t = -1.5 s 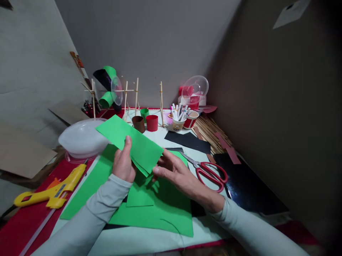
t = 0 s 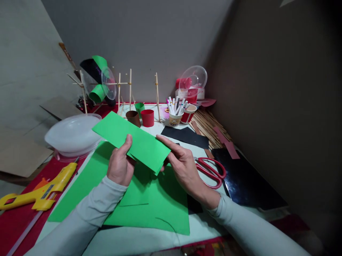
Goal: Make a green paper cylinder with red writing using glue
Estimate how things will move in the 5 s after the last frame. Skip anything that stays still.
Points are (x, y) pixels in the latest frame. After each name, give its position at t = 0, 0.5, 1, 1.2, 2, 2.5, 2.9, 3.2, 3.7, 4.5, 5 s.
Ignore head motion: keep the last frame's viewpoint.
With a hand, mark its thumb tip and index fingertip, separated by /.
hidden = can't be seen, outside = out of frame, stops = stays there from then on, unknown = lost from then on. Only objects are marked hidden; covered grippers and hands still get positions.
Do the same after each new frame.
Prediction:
stack of green paper strips: (133, 141) (129, 140) (126, 139) (129, 137) (174, 141) (173, 136) (175, 136) (175, 136) (174, 136) (167, 134) (167, 133)
left hand: (134, 131)/(136, 133) (147, 141)/(142, 141) (149, 142)/(142, 137) (149, 142)/(145, 140) (166, 165)/(157, 144) (160, 155)/(154, 148) (162, 151)/(154, 148) (173, 163)/(166, 172) (167, 159)/(166, 175) (164, 155)/(162, 168) (163, 153)/(165, 165)
right hand: (164, 153)/(154, 137) (168, 156)/(156, 140) (161, 146)/(160, 161) (157, 151)/(159, 164) (177, 136)/(174, 135) (166, 144)/(168, 151) (168, 140)/(172, 150) (168, 140)/(173, 151) (167, 142)/(172, 153) (159, 149)/(161, 153) (158, 148)/(170, 156)

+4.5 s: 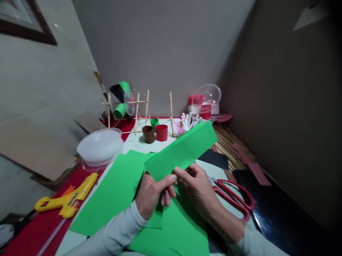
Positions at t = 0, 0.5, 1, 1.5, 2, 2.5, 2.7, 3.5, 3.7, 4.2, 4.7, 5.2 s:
stack of green paper strips: (181, 151) (181, 150) (189, 148) (186, 150) (192, 155) (193, 151) (194, 151) (182, 154) (186, 154) (177, 155) (170, 157) (160, 153)
left hand: (178, 174)/(176, 187) (178, 171)/(179, 184) (177, 174)/(177, 184) (174, 172)/(171, 184) (175, 171)/(171, 184) (174, 166)/(176, 185) (177, 169)/(178, 183) (173, 168)/(169, 180) (175, 169)/(173, 178) (172, 168)/(167, 177) (169, 165)/(166, 178) (162, 156)/(159, 176)
right hand: (173, 167)/(175, 170) (173, 165)/(185, 175) (177, 163)/(188, 171) (177, 163)/(188, 172) (174, 166)/(182, 176) (177, 165)/(183, 169) (178, 165)/(183, 170) (178, 165)/(182, 172) (179, 164)/(184, 173) (181, 162)/(183, 170) (187, 156)/(185, 168) (192, 156)/(185, 164)

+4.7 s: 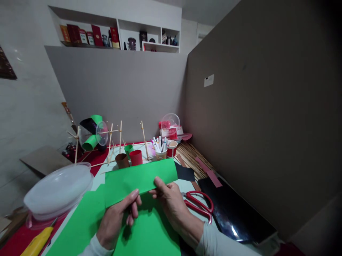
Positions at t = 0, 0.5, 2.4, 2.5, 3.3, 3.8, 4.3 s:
stack of green paper strips: (142, 181) (131, 179) (121, 194) (123, 195) (129, 185) (123, 197) (119, 203)
left hand: (141, 189)/(140, 205) (133, 182)/(133, 205) (94, 168)/(102, 174) (95, 168)/(101, 174) (122, 176)/(122, 185) (93, 173)/(98, 172) (76, 174)/(81, 173)

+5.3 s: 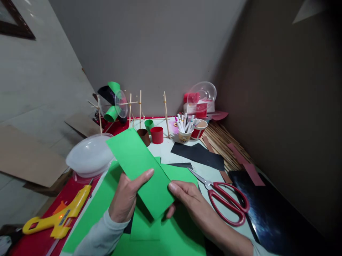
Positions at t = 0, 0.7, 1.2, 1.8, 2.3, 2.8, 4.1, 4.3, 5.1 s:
stack of green paper strips: (141, 171) (154, 184) (171, 214) (172, 218) (175, 220) (174, 217) (175, 212) (178, 202) (187, 185)
left hand: (156, 167)/(152, 162) (168, 187)/(170, 174) (172, 198)/(169, 187) (160, 171)/(163, 167) (162, 174)/(160, 168) (160, 173)/(156, 166) (172, 182)/(156, 195) (176, 187)/(163, 199) (181, 199)/(163, 209)
right hand: (166, 180)/(173, 202) (173, 173)/(168, 183) (190, 164)/(191, 177) (177, 174)/(183, 156) (178, 176)/(179, 161) (169, 182)/(176, 160) (176, 175)/(178, 171) (177, 172)/(184, 172) (190, 161)/(192, 158)

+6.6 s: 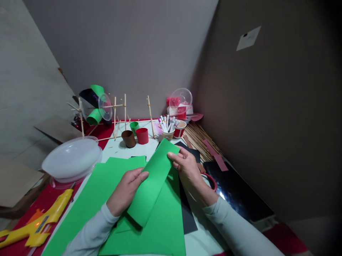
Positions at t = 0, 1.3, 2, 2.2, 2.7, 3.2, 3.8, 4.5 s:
stack of green paper strips: (153, 181) (146, 173) (140, 174) (133, 177) (144, 199) (148, 201) (161, 184) (136, 162)
left hand: (154, 172)/(150, 182) (121, 159)/(118, 165) (103, 147)/(121, 149) (131, 158)/(132, 159) (153, 183)/(147, 195) (158, 188)/(154, 198) (158, 204)/(146, 209) (101, 153)/(98, 153)
right hand: (168, 152)/(168, 147) (171, 158)/(171, 158) (151, 172)/(158, 178) (145, 179)/(154, 187) (163, 158)/(163, 167) (160, 164)/(161, 165) (177, 148)/(177, 147) (168, 159)/(170, 154)

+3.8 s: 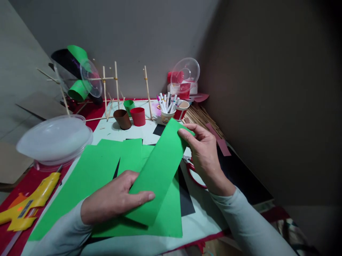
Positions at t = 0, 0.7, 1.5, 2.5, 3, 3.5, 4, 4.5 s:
stack of green paper strips: (159, 170) (129, 145) (121, 151) (135, 162) (130, 133) (114, 154) (105, 153) (84, 145)
red-handled scissors: (192, 169) (192, 169) (192, 169) (192, 169) (192, 169) (192, 169) (191, 162) (170, 158)
left hand: (155, 191)/(141, 195) (81, 134)/(79, 134) (108, 140)/(101, 162) unknown
right hand: (179, 130)/(179, 129) (168, 142)/(170, 137) (148, 160)/(153, 166) (165, 152)/(172, 154) (159, 145)/(163, 150) (191, 169)/(190, 169) (196, 167)/(194, 165) (159, 166)/(153, 158)

